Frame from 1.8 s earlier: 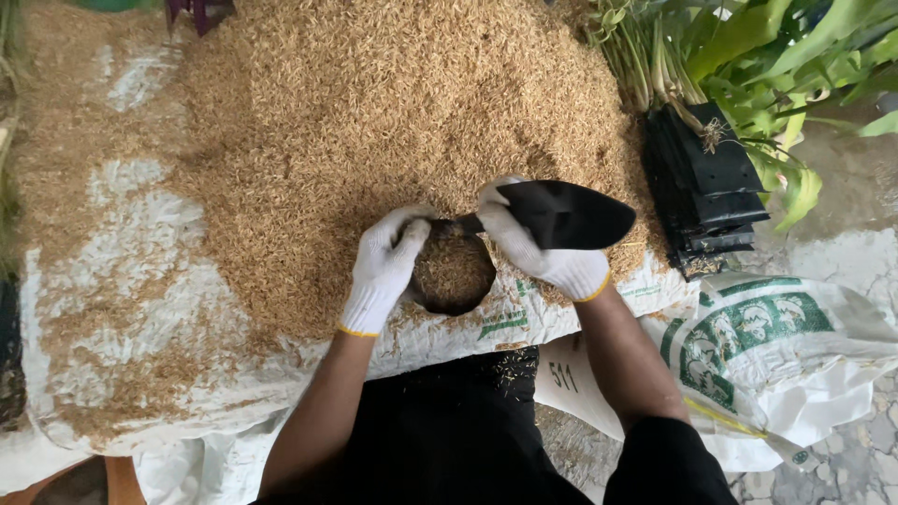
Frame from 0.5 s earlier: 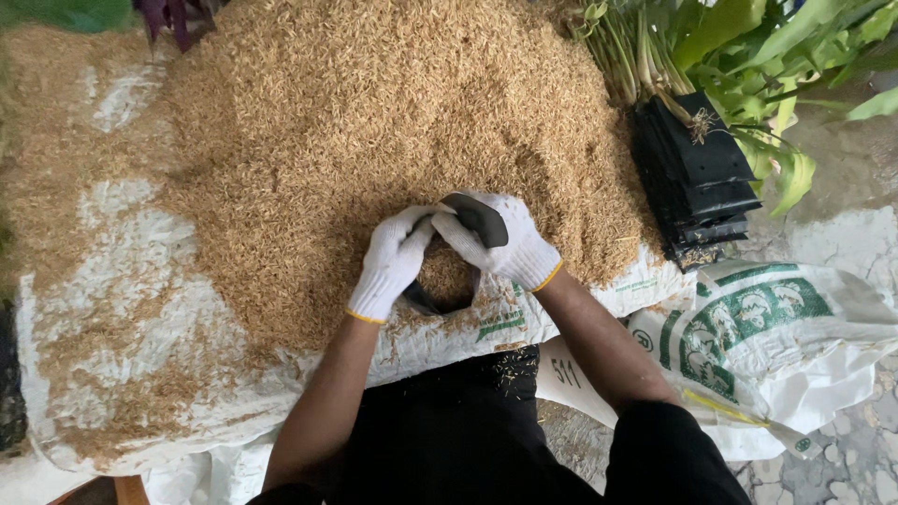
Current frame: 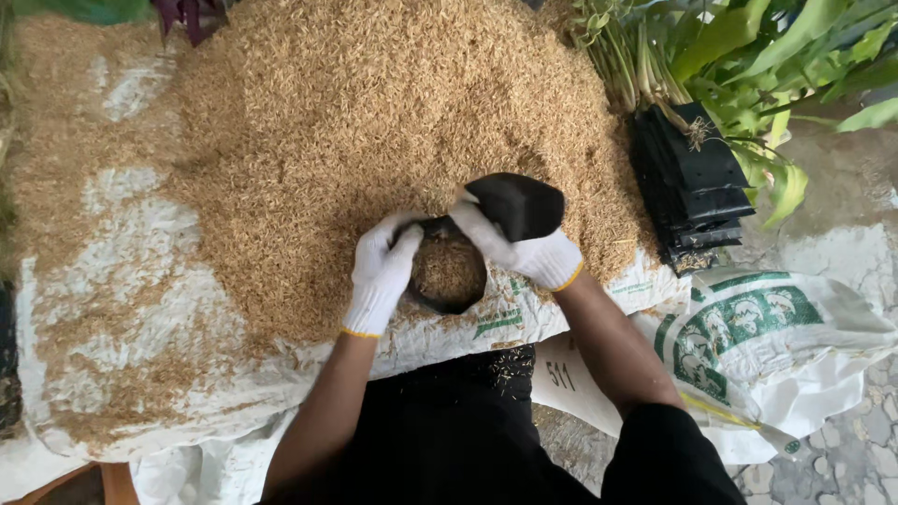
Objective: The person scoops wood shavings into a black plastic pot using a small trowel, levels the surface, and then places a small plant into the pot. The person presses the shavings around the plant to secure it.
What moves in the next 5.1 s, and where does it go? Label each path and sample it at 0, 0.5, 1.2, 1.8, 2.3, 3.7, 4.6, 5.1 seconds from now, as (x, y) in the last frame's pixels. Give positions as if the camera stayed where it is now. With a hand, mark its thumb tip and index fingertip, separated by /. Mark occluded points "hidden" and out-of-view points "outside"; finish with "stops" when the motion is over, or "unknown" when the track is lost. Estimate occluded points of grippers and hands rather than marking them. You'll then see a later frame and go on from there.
small black trowel: (508, 208) (475, 207) (498, 226) (528, 214) (475, 209) (506, 217) (510, 211) (453, 209)
left hand: (421, 225)/(428, 210) (441, 205)/(450, 200) (452, 217)/(466, 203) (421, 217)/(425, 212) (440, 207)/(445, 199) (426, 216)/(425, 200) (433, 215)/(424, 196) (430, 200)/(434, 198)
right hand: (449, 208)/(452, 199) (443, 203)/(444, 206) (455, 225)/(458, 212) (461, 206)/(464, 219) (435, 209)/(435, 207) (450, 213)/(454, 206) (453, 212)/(459, 219) (423, 213)/(428, 206)

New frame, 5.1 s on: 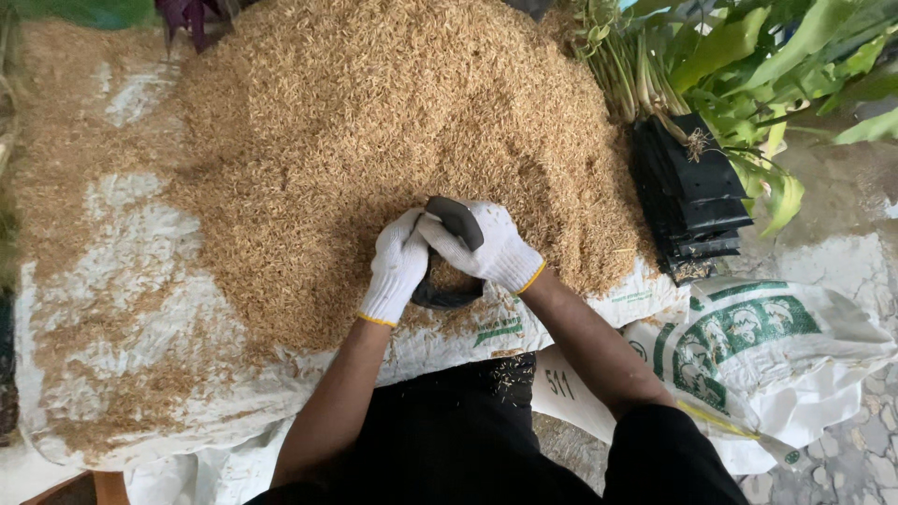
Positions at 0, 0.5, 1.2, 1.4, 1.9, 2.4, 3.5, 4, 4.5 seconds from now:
small black trowel: (456, 222) (491, 218) (516, 222) (482, 221) (467, 212) (467, 218) (461, 218) (493, 211) (479, 209)
left hand: (432, 212)/(435, 209) (439, 219)/(449, 202) (412, 227)/(417, 211) (434, 214)/(442, 205) (424, 216)/(432, 211) (435, 204)/(439, 205) (430, 211)/(434, 211) (445, 214)/(450, 203) (425, 209)/(428, 206)
right hand: (426, 225)/(431, 219) (446, 223)/(447, 219) (453, 216)/(457, 211) (436, 222)/(443, 217) (432, 220)/(433, 202) (430, 220)/(437, 210) (430, 228)/(433, 203) (451, 214)/(454, 210) (435, 214)/(439, 219)

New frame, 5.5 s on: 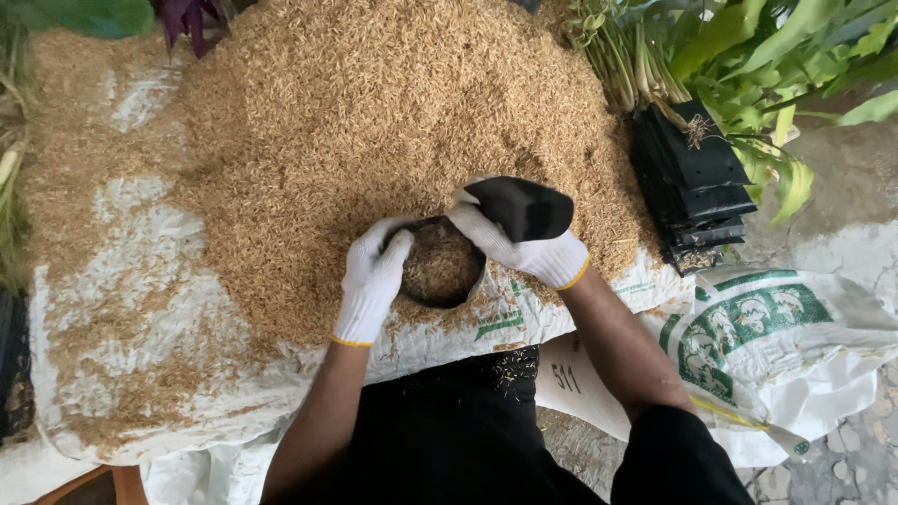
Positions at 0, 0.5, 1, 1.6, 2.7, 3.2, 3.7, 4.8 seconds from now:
small black trowel: (514, 209) (464, 213) (492, 205) (496, 204) (554, 178) (553, 131) (560, 289) (582, 283)
black plastic pot: (441, 264) (440, 266) (443, 259) (444, 261) (452, 272) (464, 276) (446, 255) (447, 252)
left hand: (410, 223)/(416, 211) (430, 206)/(441, 200) (431, 214)/(432, 197) (416, 205)/(425, 202) (463, 242)/(467, 211) (486, 229)/(469, 199) (429, 246)/(426, 228) (432, 246)/(430, 227)
right hand: (465, 207)/(465, 208) (429, 214)/(432, 200) (448, 207)/(454, 201) (445, 202)/(446, 202) (475, 186)/(470, 191) (469, 191)/(473, 184) (591, 338)/(592, 317) (613, 287)/(609, 279)

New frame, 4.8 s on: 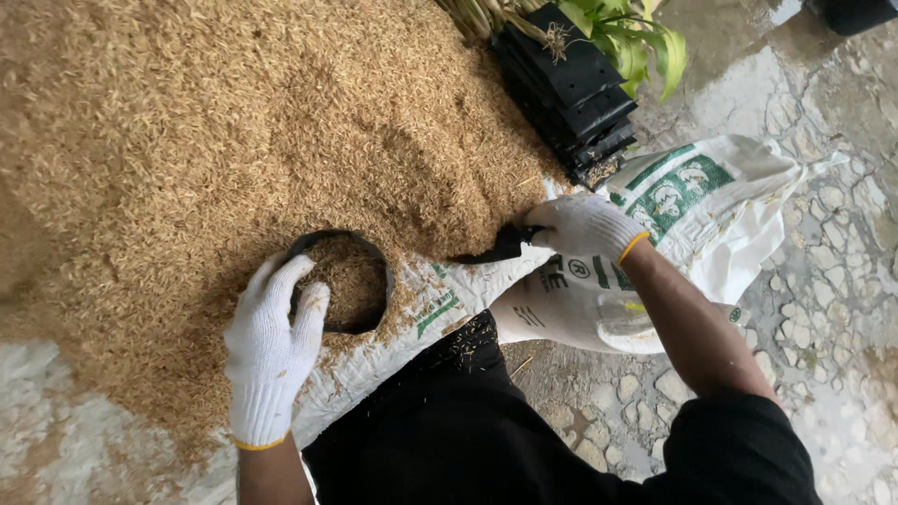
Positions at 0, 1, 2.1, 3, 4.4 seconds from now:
small black trowel: (498, 245) (457, 199) (348, 238) (450, 271) (397, 253)
black plastic pot: (338, 282) (329, 286) (318, 294) (334, 283) (320, 296)
left hand: (318, 284)/(308, 262) (287, 294)/(257, 257) (281, 304)/(254, 273) (305, 288)/(305, 270) (288, 311)/(251, 265)
right hand: (528, 240)/(523, 231) (466, 212)/(480, 193) (392, 244)/(397, 216) (485, 276)/(476, 258) (414, 258)/(414, 227)

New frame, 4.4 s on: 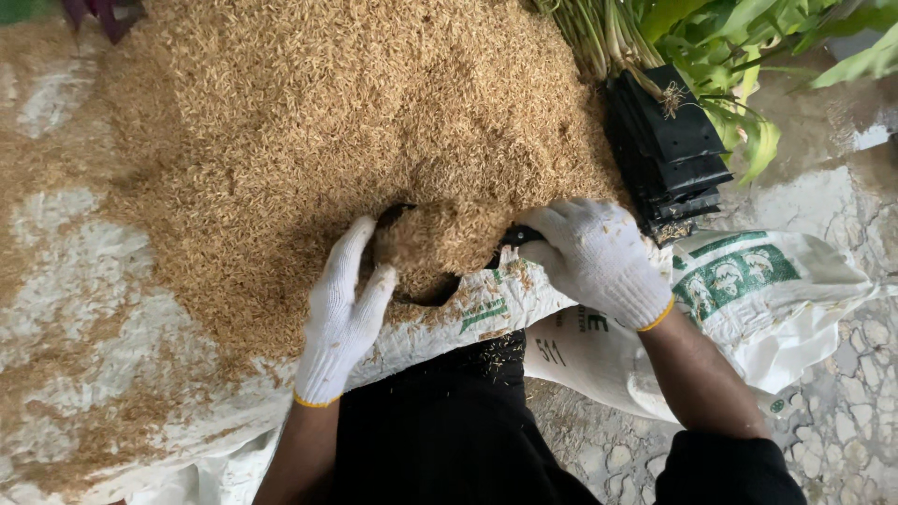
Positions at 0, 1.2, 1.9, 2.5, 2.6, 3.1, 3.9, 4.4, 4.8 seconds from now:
small black trowel: (498, 241) (458, 207) (491, 143) (515, 218) (528, 209) (444, 204) (486, 213) (425, 205) (491, 217)
left hand: (387, 264)/(367, 214) (395, 229)/(358, 193) (399, 220)/(383, 186) (404, 232)/(406, 207) (400, 228)/(403, 207) (402, 205)/(410, 193) (418, 224)/(427, 198) (412, 199)/(412, 197) (409, 221)/(417, 199)
right hand: (514, 250)/(520, 223) (505, 231)/(517, 201) (454, 181)/(437, 183) (442, 226)/(440, 213) (440, 203)/(436, 203) (397, 205)/(391, 192) (413, 213)/(415, 218) (390, 206)/(398, 213) (409, 220)/(414, 228)

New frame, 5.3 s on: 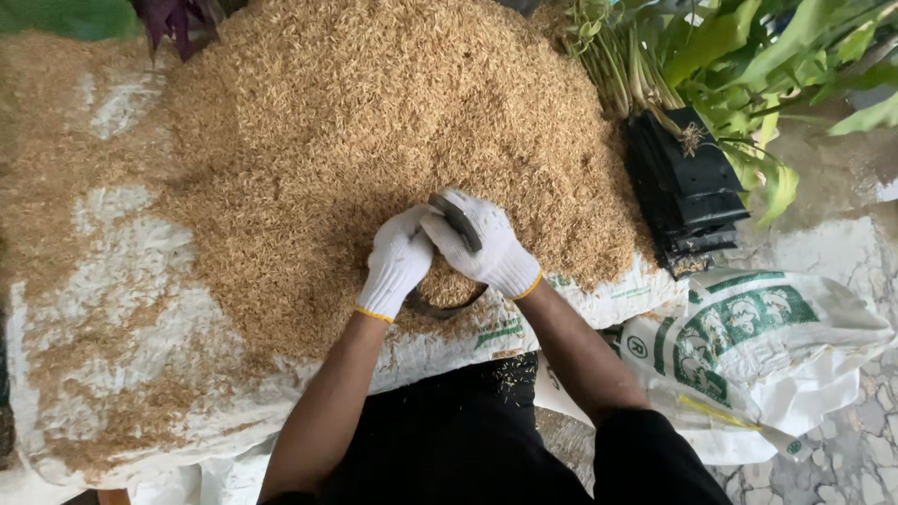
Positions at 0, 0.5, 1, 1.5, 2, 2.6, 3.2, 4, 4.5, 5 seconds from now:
small black trowel: (456, 223) (504, 230) (470, 211) (519, 222) (501, 219) (528, 231) (529, 224) (478, 226) (522, 231) (491, 219)
black plastic pot: (442, 279) (453, 278) (452, 276) (459, 274) (457, 272) (463, 272) (467, 278) (461, 283) (463, 271) (468, 280)
left hand: (448, 213)/(435, 217) (454, 226)/(468, 216) (437, 218)/(437, 217) (460, 236)/(457, 239) (450, 221)/(455, 217) (462, 223)/(478, 215) (443, 219)/(453, 212) (445, 218)/(445, 209) (453, 227)/(467, 214) (433, 226)/(439, 217)
right hand: (428, 216)/(433, 221) (462, 224)/(461, 230) (439, 211)/(440, 212) (472, 221)/(471, 222) (463, 211)/(460, 220) (473, 222)/(472, 214) (452, 218)/(453, 201) (446, 221)/(454, 231) (476, 220)/(473, 226) (449, 220)/(450, 224)

